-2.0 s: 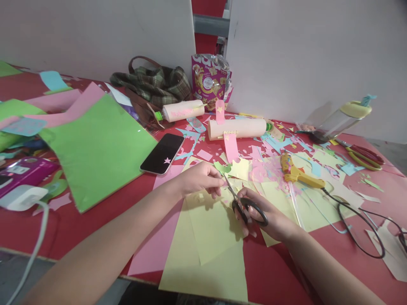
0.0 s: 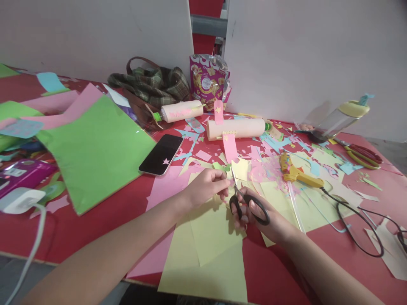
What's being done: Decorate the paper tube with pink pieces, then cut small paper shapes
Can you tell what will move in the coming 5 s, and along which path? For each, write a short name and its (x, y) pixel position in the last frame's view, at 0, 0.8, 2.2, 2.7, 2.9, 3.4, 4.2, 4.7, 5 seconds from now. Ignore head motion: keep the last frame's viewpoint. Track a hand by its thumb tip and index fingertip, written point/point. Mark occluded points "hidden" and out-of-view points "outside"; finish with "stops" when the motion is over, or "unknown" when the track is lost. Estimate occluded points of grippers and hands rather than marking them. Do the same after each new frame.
black-handled scissors: (239, 195) (239, 195) (239, 196) (257, 185) (253, 188) (253, 189) (258, 188) (250, 189) (249, 193)
small yellow paper piece: (232, 180) (232, 180) (234, 180) (238, 199) (240, 200) (241, 201) (245, 197) (236, 175) (241, 171)
left hand: (234, 181)/(228, 192) (234, 182)/(227, 195) (234, 179)/(225, 192) (241, 200)/(230, 207) (241, 207)/(227, 210) (241, 202)/(235, 209) (245, 197)/(232, 209) (234, 173)/(226, 185) (240, 165)/(227, 175)
right hand: (250, 201)/(241, 204) (246, 203)/(241, 204) (241, 204)/(243, 202) (246, 199)/(257, 190) (242, 206)/(254, 193) (242, 205)/(254, 193) (246, 200)/(258, 191) (244, 205)/(253, 193) (259, 213)/(251, 195)

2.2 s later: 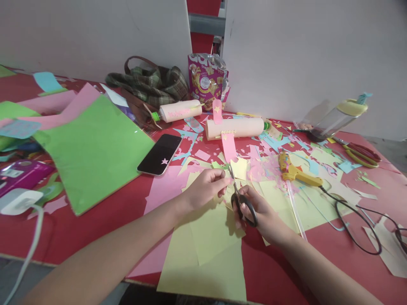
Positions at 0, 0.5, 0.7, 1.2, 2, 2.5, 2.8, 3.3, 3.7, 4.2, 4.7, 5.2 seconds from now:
black-handled scissors: (238, 196) (256, 184) (252, 188) (251, 188) (256, 187) (249, 188) (247, 192) (247, 190) (246, 191) (246, 192) (244, 193) (242, 194)
small yellow paper piece: (232, 180) (237, 199) (238, 199) (239, 200) (243, 196) (235, 174) (239, 170) (240, 170) (239, 172) (239, 174) (238, 175) (236, 174)
left hand: (233, 179)/(224, 192) (240, 199)/(229, 207) (240, 206)/(225, 210) (240, 201)/(234, 208) (244, 197)/(231, 209) (233, 172)/(225, 184) (239, 164)/(226, 175) (240, 170)/(230, 183) (240, 174)/(231, 185) (240, 175)/(230, 186) (237, 177)/(219, 183) (234, 177)/(217, 183)
right hand: (240, 203)/(242, 201) (245, 198)/(255, 190) (240, 205)/(253, 192) (241, 204)/(253, 192) (245, 199)/(257, 190) (242, 205)/(251, 192) (257, 212)/(249, 194) (261, 209)/(248, 194) (260, 211)/(246, 194) (260, 211)/(247, 195) (257, 207)/(246, 198) (254, 206)/(244, 200)

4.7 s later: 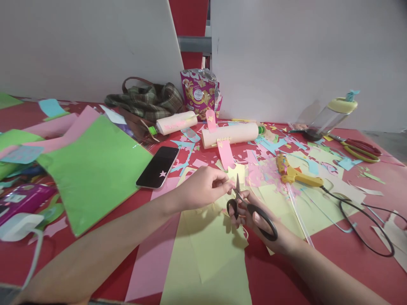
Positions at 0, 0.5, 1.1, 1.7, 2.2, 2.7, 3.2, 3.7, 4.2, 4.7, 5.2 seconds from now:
black-handled scissors: (241, 201) (239, 202) (240, 201) (240, 200) (241, 199) (242, 199) (242, 201) (241, 201) (241, 202) (248, 197) (257, 191)
small yellow paper piece: (233, 183) (232, 182) (232, 182) (233, 181) (234, 181) (235, 183) (236, 186) (236, 186) (236, 186) (239, 189) (243, 202)
left hand: (233, 185)/(215, 192) (230, 185)/(213, 193) (232, 184)/(225, 196) (235, 182)/(229, 196) (236, 183)/(234, 197) (236, 184)/(229, 200) (238, 184)/(231, 202) (239, 186)/(235, 203) (239, 186)/(234, 203) (241, 190)/(237, 208) (244, 211)/(237, 222)
right hand: (254, 215)/(244, 206) (251, 214)/(242, 208) (250, 213)/(243, 208) (249, 213)/(243, 208) (250, 213)/(245, 207) (250, 213)/(245, 206) (247, 212)/(244, 208) (245, 210)/(245, 208) (243, 212)/(244, 208) (248, 207)/(250, 201) (246, 204)/(257, 194)

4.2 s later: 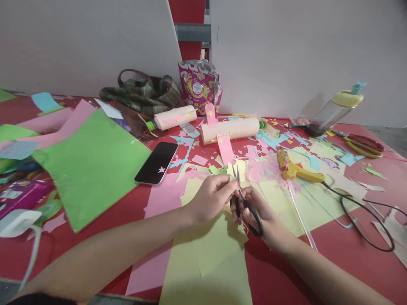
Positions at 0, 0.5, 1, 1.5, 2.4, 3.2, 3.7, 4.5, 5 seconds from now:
black-handled scissors: (242, 198) (248, 193) (258, 187) (258, 187) (251, 189) (243, 198) stops
small yellow paper piece: (236, 182) (239, 185) (243, 198) (243, 194) (236, 179) stops
left hand: (239, 182)/(234, 199) (242, 186)/(237, 204) (245, 207)/(237, 218) (241, 192)/(234, 203) (238, 179)/(232, 193) (233, 180)/(233, 192) stops
right hand: (243, 209)/(244, 204) (248, 203)/(250, 197) (247, 200)/(258, 190) (246, 200)/(258, 190) (247, 200)/(252, 192) (252, 214)/(245, 201) (250, 211)/(245, 204) (248, 210)/(245, 207) (246, 209)/(244, 205)

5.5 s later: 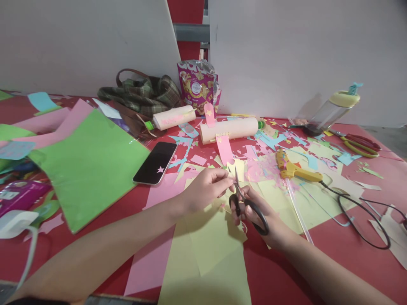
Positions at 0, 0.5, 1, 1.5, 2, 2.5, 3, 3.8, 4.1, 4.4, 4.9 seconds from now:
black-handled scissors: (240, 197) (240, 197) (239, 198) (239, 200) (239, 200) (239, 201) (238, 201) (238, 201) (247, 192) (261, 184) (258, 187)
small yellow paper piece: (233, 177) (233, 178) (233, 179) (234, 182) (235, 182) (235, 184) (235, 184) (235, 184) (236, 186) (243, 195) (242, 197)
left hand: (233, 179)/(233, 193) (234, 181)/(231, 197) (236, 181)/(230, 198) (236, 184)/(231, 201) (236, 185)/(229, 202) (236, 187)/(231, 203) (237, 185)/(229, 202) (236, 186)/(229, 202) (238, 187)/(230, 203) (243, 199)/(233, 213) (240, 198)/(230, 209)
right hand: (245, 208)/(243, 203) (243, 207)/(242, 205) (242, 207)/(243, 207) (240, 207)/(239, 209) (236, 210)/(237, 212) (236, 209)/(239, 213) (235, 210)/(236, 211) (233, 212)/(238, 211) (241, 202)/(247, 198) (247, 196)/(258, 190) (244, 199)/(256, 191)

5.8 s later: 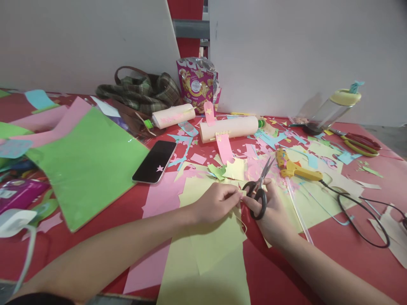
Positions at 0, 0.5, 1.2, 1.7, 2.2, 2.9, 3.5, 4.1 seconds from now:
black-handled scissors: (258, 186) (243, 191) (240, 195) (240, 195) (241, 194) (239, 196) stops
small yellow paper piece: (243, 192) (231, 171) (232, 174) stops
left hand: (243, 194)/(231, 207) (231, 172)/(224, 187) (231, 175)/(221, 188) (232, 176)/(222, 189) (233, 175)/(226, 190) (231, 177)/(220, 189) stops
right hand: (245, 196)/(257, 190) (241, 202)/(246, 198) (245, 209)/(241, 204) (245, 207)/(241, 204) (249, 207)/(241, 204) (248, 209)/(242, 210) (244, 209)/(242, 209) (243, 208)/(243, 205)

